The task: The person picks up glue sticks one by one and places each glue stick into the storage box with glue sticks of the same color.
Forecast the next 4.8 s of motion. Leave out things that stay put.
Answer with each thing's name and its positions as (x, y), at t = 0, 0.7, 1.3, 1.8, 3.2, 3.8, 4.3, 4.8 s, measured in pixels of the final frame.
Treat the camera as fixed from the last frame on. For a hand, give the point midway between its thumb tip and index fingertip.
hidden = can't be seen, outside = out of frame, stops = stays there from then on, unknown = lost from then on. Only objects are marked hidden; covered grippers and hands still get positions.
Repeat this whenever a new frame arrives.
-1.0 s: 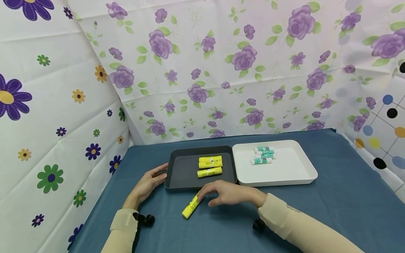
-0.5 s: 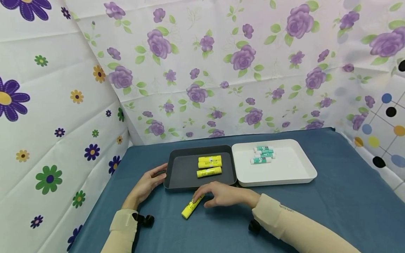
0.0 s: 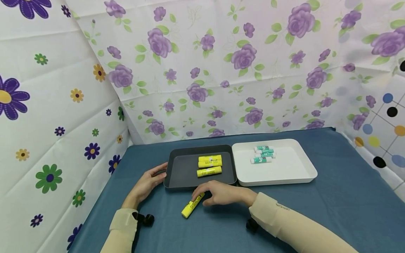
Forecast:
yellow glue stick: (192, 205) (194, 206) (194, 206) (194, 204) (202, 174) (203, 163) (203, 164) (203, 154)
right hand: (195, 201) (194, 203) (192, 204) (193, 201) (203, 173) (204, 162) (203, 161) (203, 153)

